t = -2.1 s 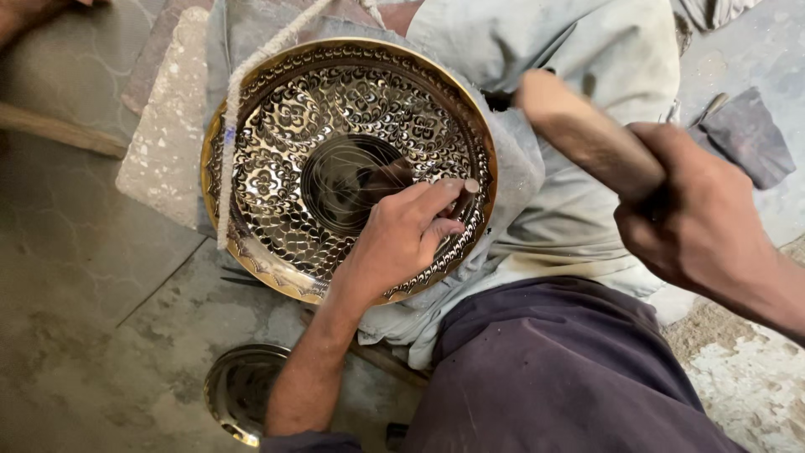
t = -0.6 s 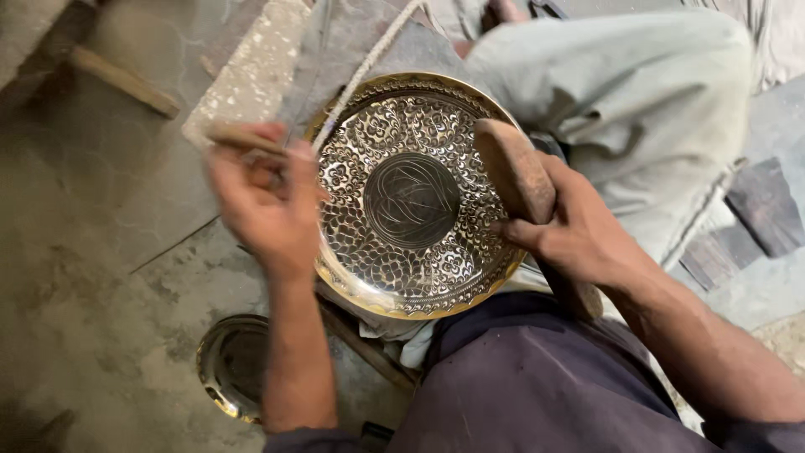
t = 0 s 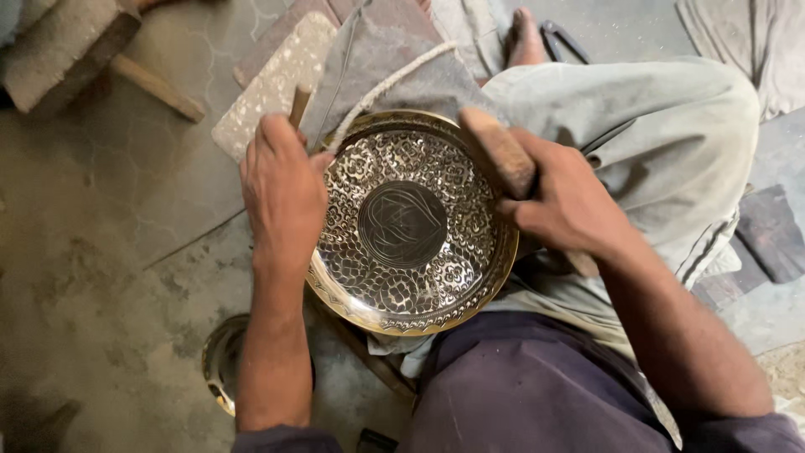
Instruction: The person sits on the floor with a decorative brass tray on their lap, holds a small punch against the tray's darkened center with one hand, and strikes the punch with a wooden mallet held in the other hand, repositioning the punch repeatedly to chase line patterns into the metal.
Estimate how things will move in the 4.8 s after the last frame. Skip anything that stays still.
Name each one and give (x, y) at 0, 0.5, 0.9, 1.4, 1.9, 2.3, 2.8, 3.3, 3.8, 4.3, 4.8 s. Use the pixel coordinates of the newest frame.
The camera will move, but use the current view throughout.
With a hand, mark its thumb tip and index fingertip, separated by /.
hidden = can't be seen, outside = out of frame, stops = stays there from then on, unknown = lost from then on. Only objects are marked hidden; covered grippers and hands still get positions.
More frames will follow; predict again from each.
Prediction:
engraved brass tray: (402, 223) (372, 220) (363, 148) (389, 179) (401, 146) (410, 151) (414, 126) stops
wooden mallet stick: (526, 186) (429, 159) (463, 93) (489, 125) (513, 102) (521, 109) (578, 68) (656, 186) (686, 146) (689, 116) (749, 108)
small metal punch: (298, 111) (173, 236) (175, 210) (182, 131) (184, 126) (207, 59) (457, 104) (399, 167) (478, 157) (534, 165) (527, 165)
white rope: (375, 93) (375, 93) (375, 93) (375, 93) (375, 93) (375, 93) (475, 66) (416, 80) (395, 113) stops
grey cloth: (384, 73) (384, 73) (384, 73) (310, 84) (298, 68) (337, 35) (294, 56) stops
left hand: (330, 155)/(293, 137) (233, 226)/(208, 244) (237, 198)/(204, 201) (250, 154)/(212, 145) (245, 123)/(193, 109) (304, 104)/(246, 90) (454, 144)/(430, 115) (408, 181)/(391, 164) (508, 181)/(494, 154) (535, 188)/(534, 149) (528, 185)/(530, 151)
right hand: (498, 208)/(490, 138) (447, 183)/(422, 116) (464, 120)/(440, 46) (479, 147)/(465, 87) (494, 129)/(483, 62) (512, 135)/(500, 61) (552, 121)/(536, 31) (613, 190)/(640, 165) (653, 222)/(683, 188) (744, 135)/(731, 88) (748, 150)/(709, 99)

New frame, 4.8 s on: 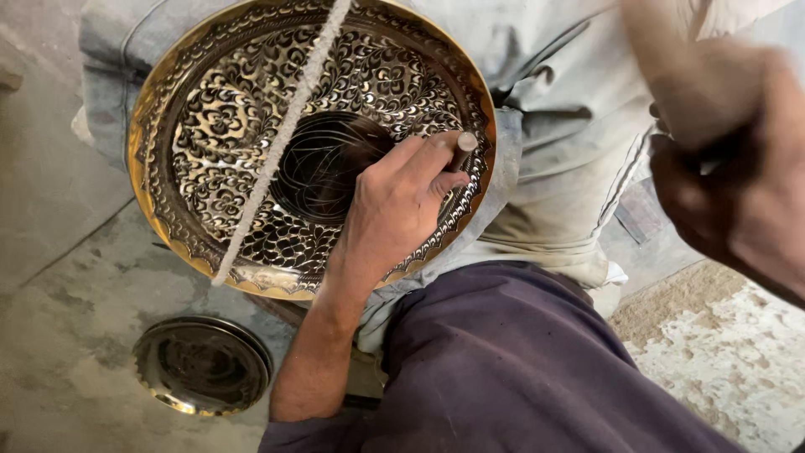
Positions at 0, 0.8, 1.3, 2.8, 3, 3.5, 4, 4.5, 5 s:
wooden mallet stick: (698, 88) (644, 102) (653, 97) (617, 92) (610, 79) (663, 52) (603, 97) (593, 119) (660, 84)
small metal punch: (462, 151) (460, 152) (460, 155) (386, 168) (413, 174) (423, 163) (426, 162) (425, 174) (431, 168)
left hand: (464, 172)/(463, 137) (463, 176)/(462, 131) (459, 179)/(457, 138) (418, 178)/(401, 166) (432, 181)/(418, 156) (434, 182)/(422, 143) (434, 182)/(425, 148) (429, 185)/(428, 148) (430, 186)/(430, 153)
right hand: (690, 135)/(659, 76) (677, 123)/(681, 68) (683, 147)/(656, 92) (662, 114)/(651, 61) (670, 92)/(646, 39) (643, 123)/(630, 53) (653, 142)/(633, 66) (669, 138)/(637, 83) (683, 145)/(646, 86)

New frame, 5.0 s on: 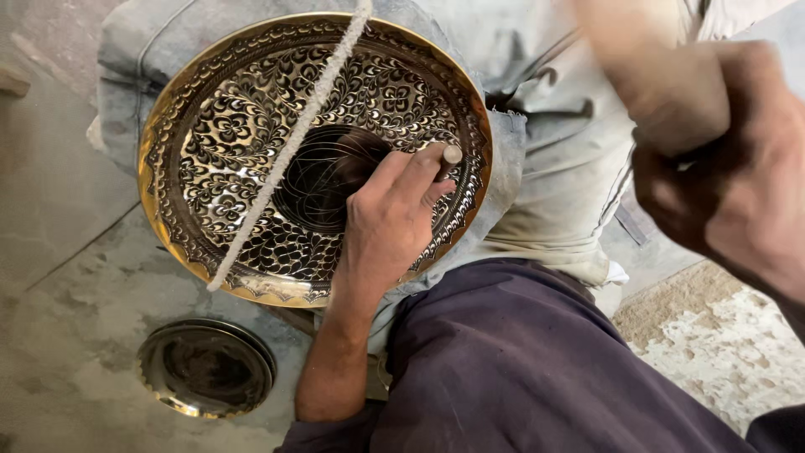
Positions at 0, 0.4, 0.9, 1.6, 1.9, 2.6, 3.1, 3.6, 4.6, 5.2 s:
wooden mallet stick: (664, 86) (605, 124) (629, 82) (610, 40) (592, 71) (659, 105) (606, 106) (651, 128) (610, 72) (620, 88)
small metal punch: (448, 162) (448, 159) (374, 163) (412, 154) (411, 152) (414, 165) (420, 158) (417, 169) (391, 173) (403, 172)
left hand: (446, 179)/(448, 148) (447, 181)/(443, 152) (416, 170)/(399, 160) (432, 168)/(417, 145) (431, 163)/(417, 141) (435, 168)/(421, 143) (433, 169)/(422, 145) (434, 174)/(422, 145) (422, 174)/(397, 156) (424, 175)/(405, 163)
right hand: (684, 142)/(652, 87) (660, 155)/(634, 97) (660, 117)/(645, 43) (638, 100)/(588, 29) (611, 106)/(575, 32) (629, 102)/(617, 35) (615, 127)/(627, 57) (631, 131)/(618, 75) (630, 96)/(647, 24) (608, 86)/(595, 30)

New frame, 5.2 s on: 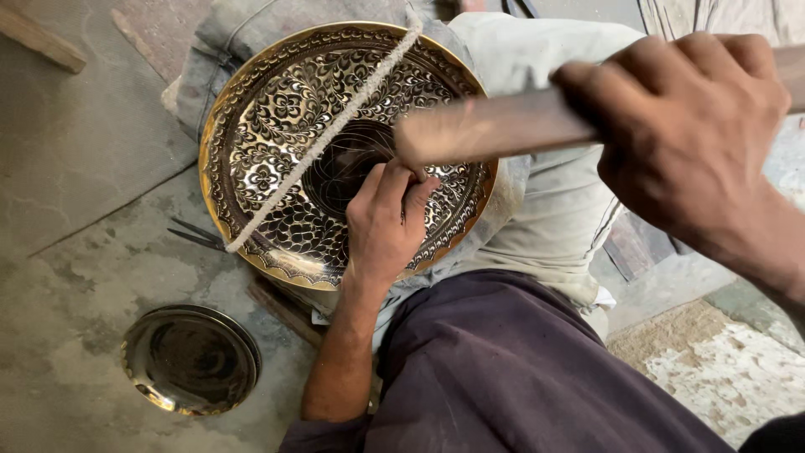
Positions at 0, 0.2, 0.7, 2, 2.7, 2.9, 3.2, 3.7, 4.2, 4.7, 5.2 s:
wooden mallet stick: (597, 113) (596, 116) (595, 76) (583, 120) (614, 72) (612, 69) (564, 77) (585, 115) (556, 92) (644, 121) (616, 166)
small metal punch: (416, 174) (418, 174) (419, 169) (392, 179) (413, 167) (415, 167) (417, 167) (417, 169) (407, 166) (338, 201) (290, 247)
left hand: (434, 178)/(419, 166) (435, 178)/(421, 164) (436, 177)/(424, 159) (415, 179)/(400, 161) (428, 176)/(418, 159) (426, 175)/(417, 156) (428, 176)/(419, 158) (426, 175)/(420, 145) (425, 177)/(413, 159) (372, 197)/(358, 193) (251, 206)/(188, 185)
right hand: (589, 113)/(579, 67) (597, 117)/(576, 71) (612, 118)/(597, 68) (633, 123)/(618, 65) (610, 112)/(576, 61) (566, 126)/(566, 69) (574, 119)/(564, 77) (602, 128)/(586, 79) (579, 123)/(566, 65) (635, 131)/(616, 81) (578, 173)/(592, 152)

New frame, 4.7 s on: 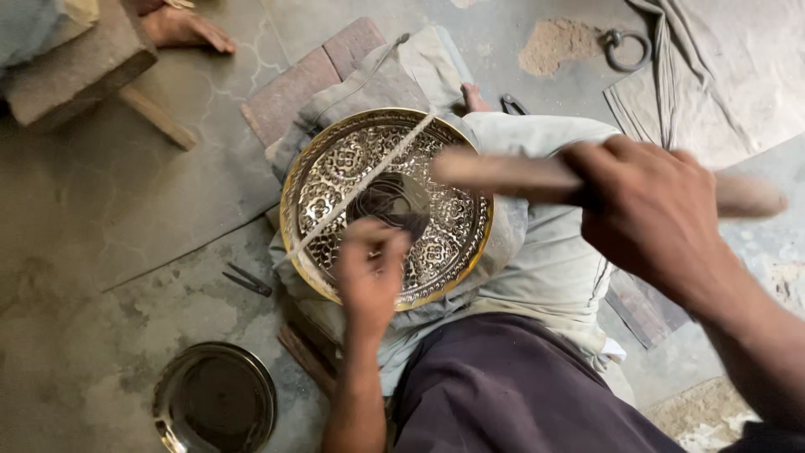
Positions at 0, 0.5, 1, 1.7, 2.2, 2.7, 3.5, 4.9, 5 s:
wooden mallet stick: (604, 184) (604, 230) (600, 227) (576, 222) (627, 155) (640, 194) (594, 146) (488, 174) (491, 173)
small metal punch: (375, 242) (330, 285) (297, 317) (366, 267) (476, 183) (515, 208) (425, 243) (440, 276) (437, 254)
left hand: (401, 240)/(390, 236) (306, 248)/(265, 227) (306, 308)/(292, 303) (389, 268)/(373, 258) (485, 196)/(477, 170) (496, 215)/(520, 196) (445, 243)/(430, 238) (457, 254)/(446, 262) (452, 254)/(445, 259)
right hand: (599, 192)/(578, 157) (572, 235)/(584, 220) (567, 233)/(575, 220) (554, 233)/(556, 215) (606, 210)/(627, 168) (634, 201)/(649, 166) (608, 183)/(610, 131) (502, 178)/(454, 152) (499, 169)/(464, 144)

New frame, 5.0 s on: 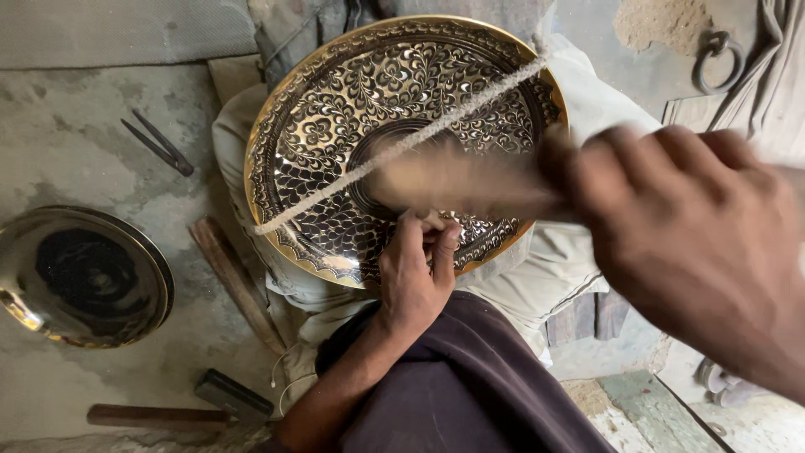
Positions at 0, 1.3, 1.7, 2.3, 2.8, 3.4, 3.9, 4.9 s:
wooden mallet stick: (579, 189) (655, 259) (560, 231) (605, 143) (647, 195) (630, 202) (656, 187) (616, 201)
small metal punch: (434, 223) (494, 223) (174, 238) (185, 202) (429, 191) (441, 196) (447, 195) (454, 195)
left hand: (453, 233)/(439, 231) (482, 233)/(492, 213) (232, 226)/(185, 208) (215, 205)/(184, 181) (448, 202)/(443, 178) (448, 207)/(456, 178) (447, 210)/(456, 181) (446, 211)/(463, 183)
right hand: (593, 190)/(565, 129) (658, 260)/(656, 233) (518, 250)/(555, 219) (556, 169)/(604, 140) (586, 232)/(646, 188) (608, 215)/(625, 155) (611, 209)/(622, 170) (605, 231)/(630, 181)

